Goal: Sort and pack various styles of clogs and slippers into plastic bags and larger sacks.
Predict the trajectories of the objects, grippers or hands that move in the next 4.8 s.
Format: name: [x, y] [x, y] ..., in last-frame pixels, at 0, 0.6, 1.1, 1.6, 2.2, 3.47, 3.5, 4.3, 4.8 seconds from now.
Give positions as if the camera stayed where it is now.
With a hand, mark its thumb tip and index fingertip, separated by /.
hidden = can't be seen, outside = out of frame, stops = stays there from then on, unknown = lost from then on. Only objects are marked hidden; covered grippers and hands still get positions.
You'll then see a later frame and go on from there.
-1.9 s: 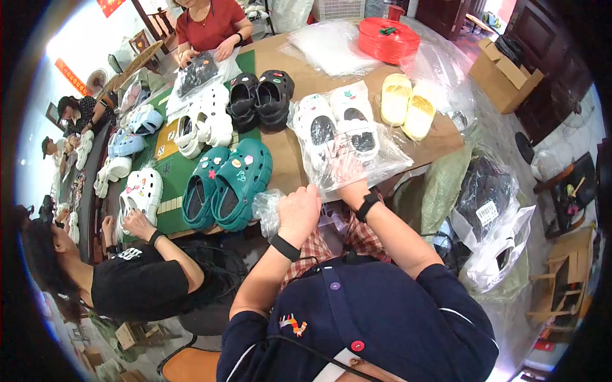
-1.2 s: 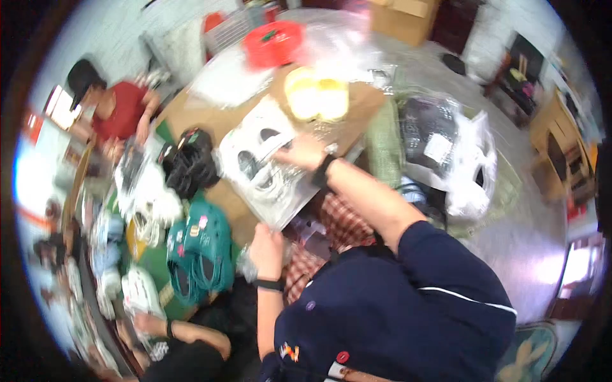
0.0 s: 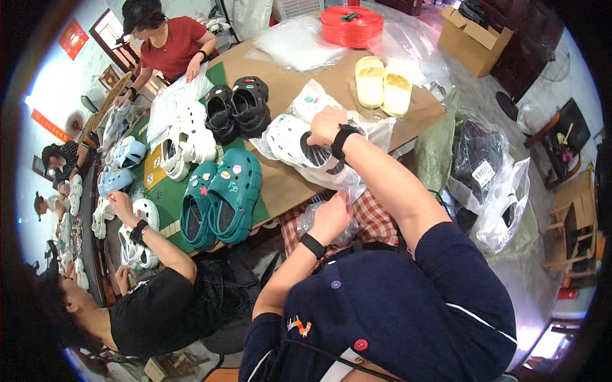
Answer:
white clogs in a plastic bag: [308, 138] [305, 123] [494, 138] [457, 192] [463, 189] [471, 182] stops
clear plastic bag: [323, 224] [323, 224] [323, 224] [369, 193] [357, 185] [252, 140] [254, 131] [285, 125] [300, 118]
left hand: [350, 206]/[344, 200] [339, 214]/[336, 197] [420, 238]/[437, 228] [398, 231]/[406, 228] [395, 210]/[403, 206] [214, 150]/[235, 129] [204, 152]/[233, 127] [200, 145]/[205, 146] [261, 151]/[249, 135]
right hand: [312, 143]/[322, 128] [326, 106]/[332, 106] [561, 137]/[564, 140] [472, 210]/[473, 208] [459, 204]/[459, 203] [263, 105]/[262, 99] [263, 95]/[265, 94] [301, 65]/[306, 70] [324, 70]/[327, 70]

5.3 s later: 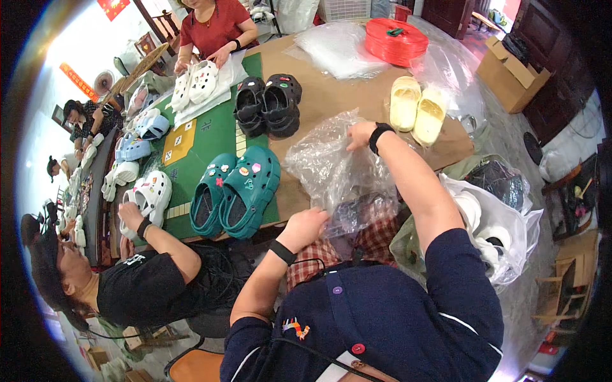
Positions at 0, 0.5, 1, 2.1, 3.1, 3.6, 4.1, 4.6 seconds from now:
clear plastic bag: [339, 170] [326, 170] [334, 163] [337, 160] [332, 151] [309, 137] [308, 146] [319, 141]
pair of teal clogs: [235, 191] [235, 191] [231, 191] [240, 190] [350, 242] [346, 192] [329, 162] [327, 141]
left hand: [323, 224]/[325, 220] [333, 200]/[327, 183] [340, 207]/[337, 186] [334, 207]/[333, 187] [304, 158]/[302, 154] [303, 162]/[301, 158] [303, 191]/[291, 178] [333, 212]/[325, 208]
right hand: [349, 151]/[351, 139] [318, 128]/[320, 127] [202, 217]/[230, 193] [240, 186]/[242, 185] [368, 222]/[369, 211] [359, 184]/[362, 176] [343, 156]/[349, 150] [339, 141]/[342, 138]

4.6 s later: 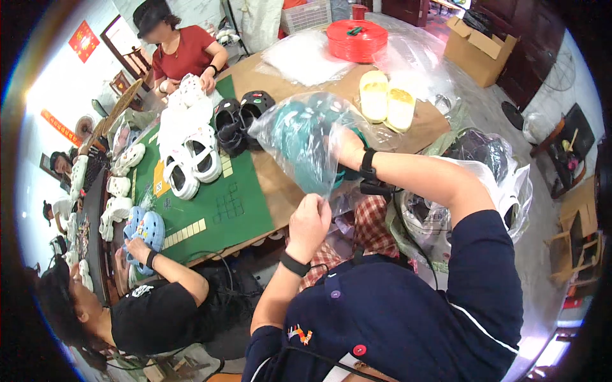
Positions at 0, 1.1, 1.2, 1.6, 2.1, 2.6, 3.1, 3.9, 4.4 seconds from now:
clear plastic bag: [308, 138] [328, 153] [325, 156] [316, 152] [311, 158] [330, 151] [339, 149] [378, 164] [378, 164]
pair of teal clogs: [316, 138] [324, 142] [320, 144] [315, 141] [310, 146] [322, 132] [332, 134] [355, 146] [355, 146]
left hand: [329, 206]/[321, 203] [316, 194]/[310, 173] [309, 200]/[303, 184] [306, 210]/[300, 200] [307, 225]/[300, 215] [330, 172]/[329, 144] [329, 184]/[335, 160] [439, 242]/[461, 226] [449, 206]/[452, 171]
right hand: [327, 138]/[330, 136] [331, 141]/[333, 138] [330, 140]/[332, 138] [328, 136]/[333, 136] [365, 208]/[351, 187] [372, 166]/[368, 159] [392, 139]/[384, 131] [477, 64]/[473, 65] [318, 56]/[320, 62]

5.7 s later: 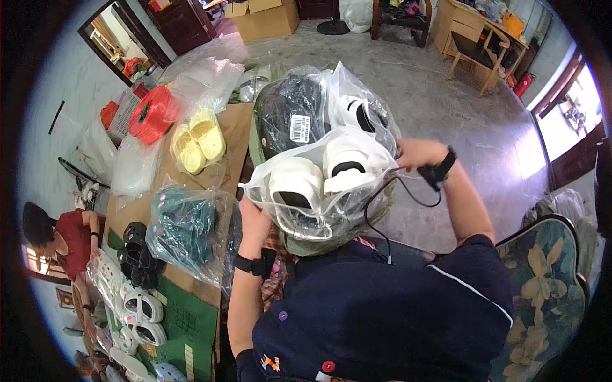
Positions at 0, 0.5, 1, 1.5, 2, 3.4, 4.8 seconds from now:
green woven sack: [320, 167] [325, 157] [323, 139] [317, 118] [308, 134] [328, 121] [346, 139]
left hand: [264, 195]/[261, 186] [271, 184]/[264, 173] [207, 126]/[214, 128] [188, 113]/[192, 116] [206, 136]/[215, 140] [257, 105]/[253, 86] [226, 116]/[208, 108]
right hand: [391, 166]/[393, 156] [401, 143]/[394, 142] [426, 78]/[413, 77] [401, 36]/[391, 38] [395, 51]/[387, 54] [388, 67]/[388, 55] [386, 60]/[390, 64]

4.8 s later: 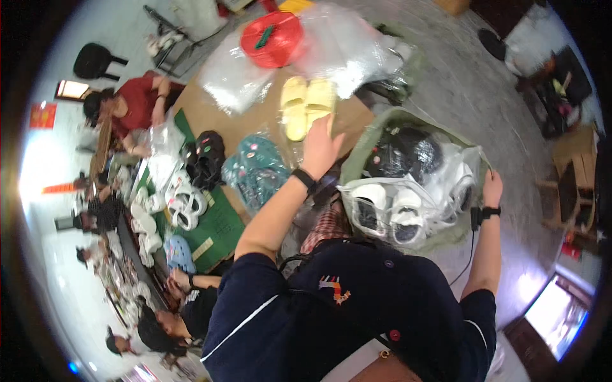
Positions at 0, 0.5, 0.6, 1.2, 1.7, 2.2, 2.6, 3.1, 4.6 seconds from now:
clear plastic bag: [258, 174] [263, 185] [272, 179] [269, 179] [412, 165] [429, 179] [435, 148] [422, 136] [444, 96]
pair of teal clogs: [255, 170] [256, 179] [265, 171] [266, 175] [414, 164] [431, 180] [432, 151] [421, 136] [445, 90]
green woven sack: [413, 181] [402, 180] [402, 180] [402, 180] [402, 180] [401, 183] [408, 183] [404, 175] [406, 176]
left hand: [337, 136]/[326, 118] [251, 203]/[254, 211] [258, 202]/[262, 208] [265, 212]/[261, 208] [368, 215]/[370, 189] [395, 101]/[393, 100] [407, 93]/[405, 91] [406, 95]/[405, 92] [355, 140]/[353, 142]
right hand: [488, 171]/[489, 172] [381, 137]/[385, 121] [311, 164]/[313, 149] [295, 186]/[306, 175] [438, 219]/[451, 193] [463, 225]/[461, 211] [480, 148]/[470, 152] [425, 171]/[436, 131] [472, 208]/[465, 206]

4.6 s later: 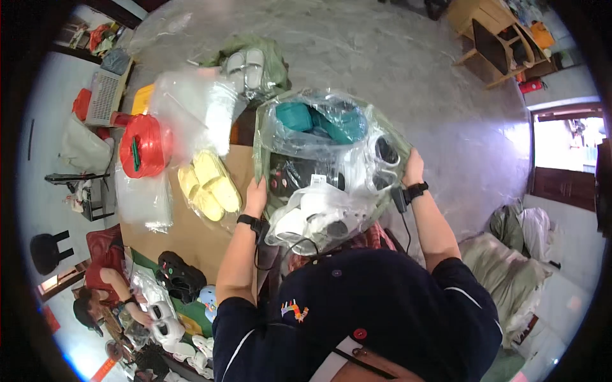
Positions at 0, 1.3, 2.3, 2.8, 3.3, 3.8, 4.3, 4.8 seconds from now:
green woven sack: [330, 170] [314, 127] [325, 131] stops
frosted plastic bag: hidden [335, 194] [335, 194] [335, 194] [340, 198] [345, 201] [270, 236] [227, 282]
frosted plastic bag: hidden [201, 292] [201, 292] [201, 292] [215, 279] [217, 282] [227, 270] [222, 246]
left hand: [264, 177]/[266, 178] [229, 132]/[226, 132] [224, 230]/[217, 213] [239, 258]/[230, 247] [247, 284]/[226, 285] [255, 281]/[237, 282] [248, 251]/[232, 250] [240, 262]/[225, 260]
right hand: [410, 149]/[402, 151] [393, 81]/[393, 88] [407, 168]/[410, 168] [340, 213]/[341, 211] [366, 219]/[367, 214] [346, 197]/[349, 192] [281, 226]/[273, 216] [250, 274]/[250, 275]

